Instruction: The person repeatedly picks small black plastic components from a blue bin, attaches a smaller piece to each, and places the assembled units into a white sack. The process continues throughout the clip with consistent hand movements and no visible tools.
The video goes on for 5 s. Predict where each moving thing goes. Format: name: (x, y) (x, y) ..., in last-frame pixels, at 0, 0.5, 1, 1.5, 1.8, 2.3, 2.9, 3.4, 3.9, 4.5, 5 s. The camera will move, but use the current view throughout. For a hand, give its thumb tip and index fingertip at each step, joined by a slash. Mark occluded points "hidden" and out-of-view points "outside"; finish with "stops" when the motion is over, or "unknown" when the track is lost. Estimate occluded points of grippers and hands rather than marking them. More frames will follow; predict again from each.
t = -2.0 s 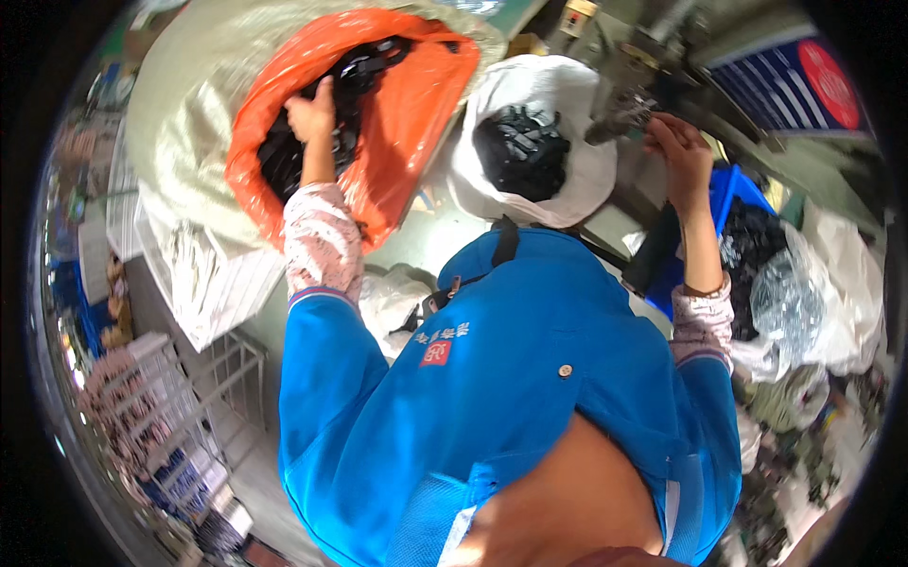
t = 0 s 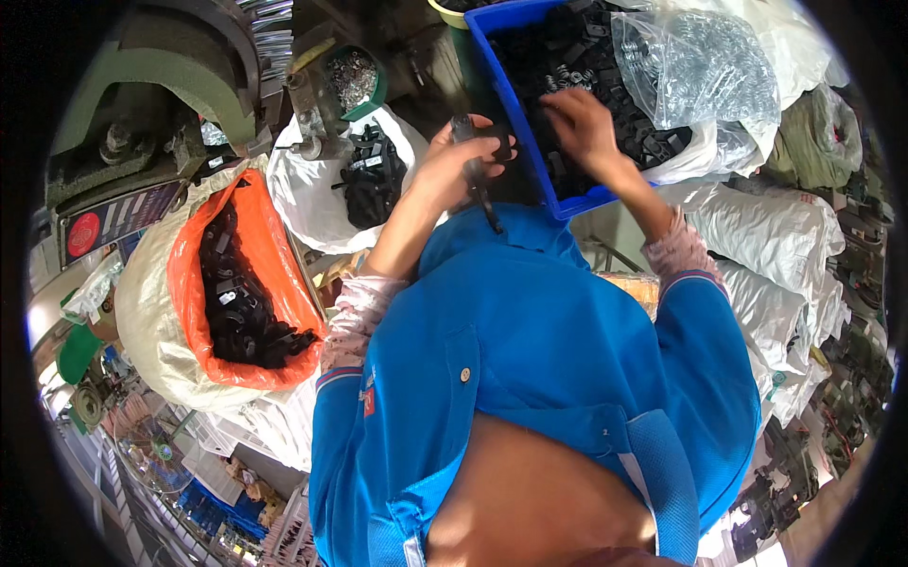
curved black plastic lever: (474, 170) (482, 157) (525, 136) (530, 147) (532, 148) (534, 131) (518, 119) (522, 122) (506, 148) (482, 179) (480, 181)
small metal coil spring: hidden (563, 93) (574, 116) (579, 122) (581, 123) (579, 122) (560, 105) hidden hidden hidden hidden
small black plastic block: hidden hidden hidden hidden hidden hidden hidden (572, 126) (557, 123) (543, 100) (516, 117)
left hand: (491, 139)/(488, 123) (500, 124)/(496, 108) (556, 114)/(556, 101) (572, 139)/(571, 124) (575, 137)/(570, 129) (573, 145)/(572, 122) (564, 125)/(555, 99) (553, 120)/(547, 114) (526, 110)/(529, 113) (506, 149)/(513, 126) (503, 155)/(508, 131)
right hand: (551, 117)/(544, 103) (569, 98)/(569, 91) (592, 117)/(586, 115) (599, 116)/(590, 113) (596, 119)/(590, 117) (592, 126)/(588, 118) (582, 122)/(577, 93) (590, 133)/(581, 114) (579, 123)/(569, 107) (567, 87)/(551, 78) (533, 102)/(521, 93)

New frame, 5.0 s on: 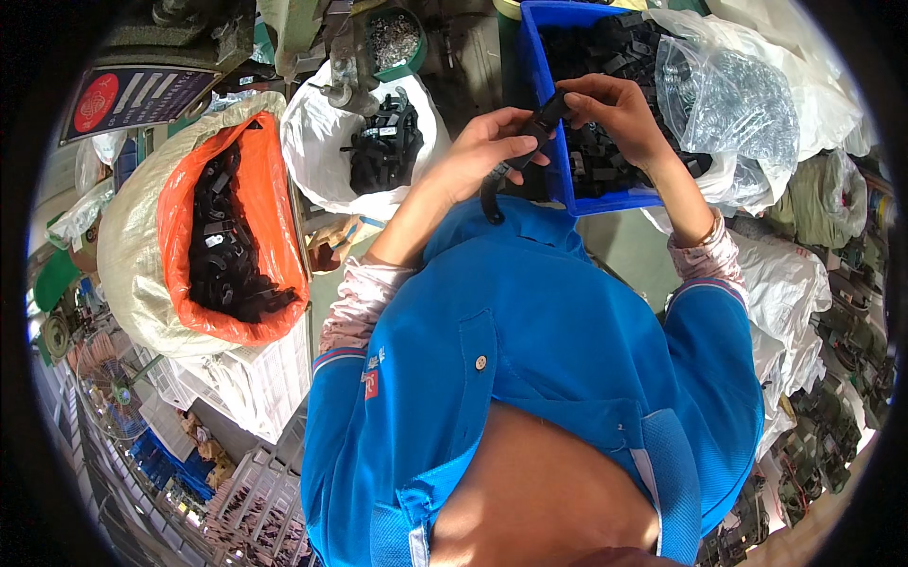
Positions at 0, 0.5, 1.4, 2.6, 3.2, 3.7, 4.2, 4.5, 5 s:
curved black plastic lever: (504, 163) (506, 162) (479, 114) (370, 128) (330, 112) (340, 94) (332, 101) (330, 99) (322, 152)
small black plastic block: (552, 109) (549, 113) (492, 88) (382, 107) hidden hidden hidden hidden hidden
black plastic hinge bracket: hidden hidden hidden (406, 83) (358, 86) (367, 69) (355, 73) (353, 74) hidden
left hand: (534, 141)/(540, 121) (538, 136)/(539, 117) (489, 105)/(472, 119) (386, 135)/(370, 140) (335, 125)/(323, 90) (344, 108)/(332, 97) (331, 115)/(324, 105) (333, 114)/(325, 105) (300, 165)/(281, 145)
right hand: (573, 98)/(560, 88) (565, 104)/(558, 99) outside (415, 88)/(406, 73) (366, 98)/(354, 81) (377, 84)/(373, 68) (407, 45)/(397, 36) (426, 48)/(411, 31) (441, 28)/(443, 26)

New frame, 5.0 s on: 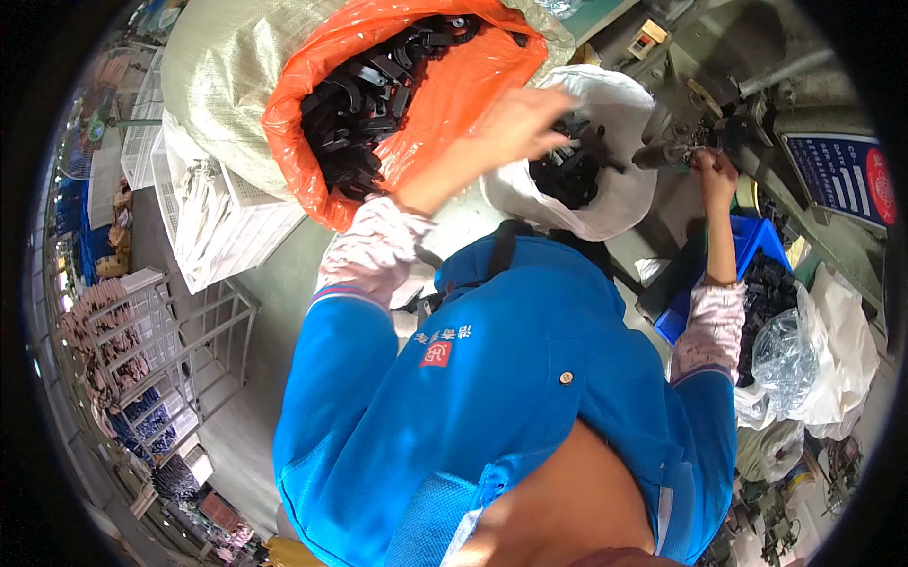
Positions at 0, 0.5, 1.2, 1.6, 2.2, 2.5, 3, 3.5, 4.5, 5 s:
curved black plastic lever: hidden hidden (615, 196) (686, 249) (696, 278) (697, 265) (707, 266) (710, 257) (668, 257) (678, 274)
small metal coil spring: hidden hidden hidden hidden (721, 279) (704, 265) (726, 287) (731, 262) (720, 251) (720, 264)
left hand: (560, 129)/(570, 99) (387, 76)/(398, 62) (614, 149)/(635, 156) (704, 255)/(705, 247) (712, 295)/(716, 282) (710, 282)/(714, 269) (714, 288)/(720, 274) (723, 280)/(731, 255) (703, 241)/(697, 233) (703, 276)/(710, 263)
right hand: (701, 151)/(700, 148) (702, 158)/(699, 147) (689, 184)/(691, 176) (726, 275)/(733, 260) (718, 300)/(726, 289) (709, 269)/(709, 270) (732, 295)/(732, 289) (736, 282)/(739, 261) (742, 272)/(735, 252) (749, 271)/(743, 256)

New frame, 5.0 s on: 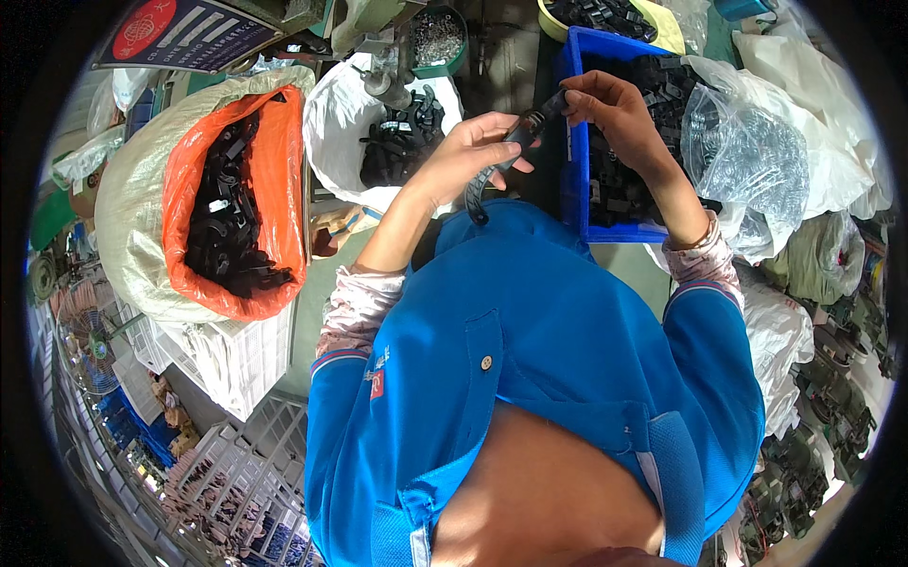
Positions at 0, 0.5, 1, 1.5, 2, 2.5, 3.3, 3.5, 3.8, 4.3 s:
curved black plastic lever: (491, 167) (502, 164) (517, 128) (500, 126) (456, 106) (403, 109) (376, 117) (375, 107) (365, 94) (371, 87)
small black plastic block: (553, 105) (549, 118) (543, 113) (518, 110) (471, 92) (417, 91) hidden hidden hidden hidden
black plastic hinge bracket: hidden hidden hidden hidden (546, 39) (449, 73) (422, 85) (410, 89) (393, 79) (412, 72)
left hand: (517, 147)/(528, 126) (530, 146)/(537, 126) (536, 121)/(521, 118) (513, 120)/(495, 128) (470, 103)/(453, 116) (424, 114)/(403, 127) (389, 126)/(381, 108) (376, 125)/(371, 112) (359, 115)/(357, 96) (374, 97)/(368, 83)
right hand: (573, 96)/(562, 88) (562, 108)/(557, 101) (565, 105)/(553, 102) (581, 17)/(586, 11) (555, 27)/(541, 28) (467, 74)/(457, 58) (437, 93)/(422, 75) (419, 98)/(404, 81) (403, 87)/(389, 72) (420, 77)/(414, 59)

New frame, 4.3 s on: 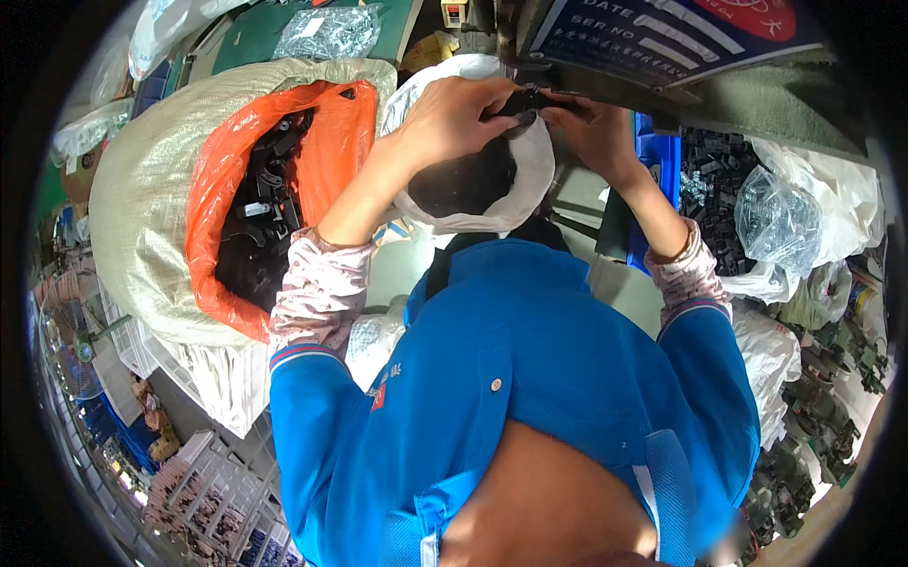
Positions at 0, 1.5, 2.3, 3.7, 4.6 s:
curved black plastic lever: hidden hidden (397, 196) (641, 189) (659, 175)
small metal coil spring: hidden hidden hidden (673, 166) (686, 197)
left hand: (507, 118)/(501, 100) (260, 199)/(254, 182) (365, 161)/(381, 143) (663, 183)/(663, 175) (685, 187)/(677, 175)
right hand: (548, 107)/(545, 88) (569, 65)/(572, 63) (521, 94)/(523, 84) (678, 174)/(681, 164) (703, 222)/(713, 202)

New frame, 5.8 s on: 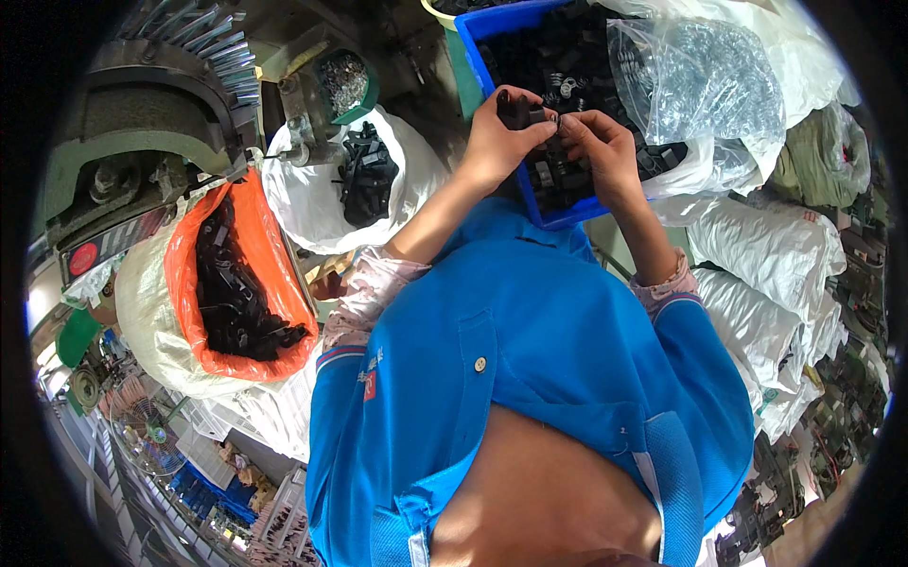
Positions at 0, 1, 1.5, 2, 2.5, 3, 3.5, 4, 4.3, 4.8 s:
curved black plastic lever: (514, 116) (508, 121) (478, 110) (471, 106) (465, 139) (480, 160) (483, 170) (488, 169) stops
small metal coil spring: (558, 123) (542, 120) (510, 95) (509, 93) (527, 76) (536, 93) (518, 108) hidden hidden hidden
small black plastic block: hidden hidden (525, 128) (529, 99) (551, 78) (553, 80) (530, 91) (529, 93) (531, 96) (531, 101)
left hand: (549, 120)/(537, 105) (545, 137)/(540, 118) (520, 104)/(500, 74) (506, 100)/(501, 90) (454, 92)/(483, 94) (499, 127)/(502, 109) (514, 141)/(515, 111) (514, 137)/(515, 109) (513, 133)/(516, 107) (522, 135)/(517, 114)
right hand: (568, 121)/(561, 122) (561, 120)/(551, 107) (537, 117)/(534, 98) (549, 105)/(540, 88) (570, 79)/(553, 66) (577, 70)/(555, 60) (546, 77)/(536, 69) (543, 78)/(533, 71) (548, 81)/(538, 74) (544, 86)/(538, 80)

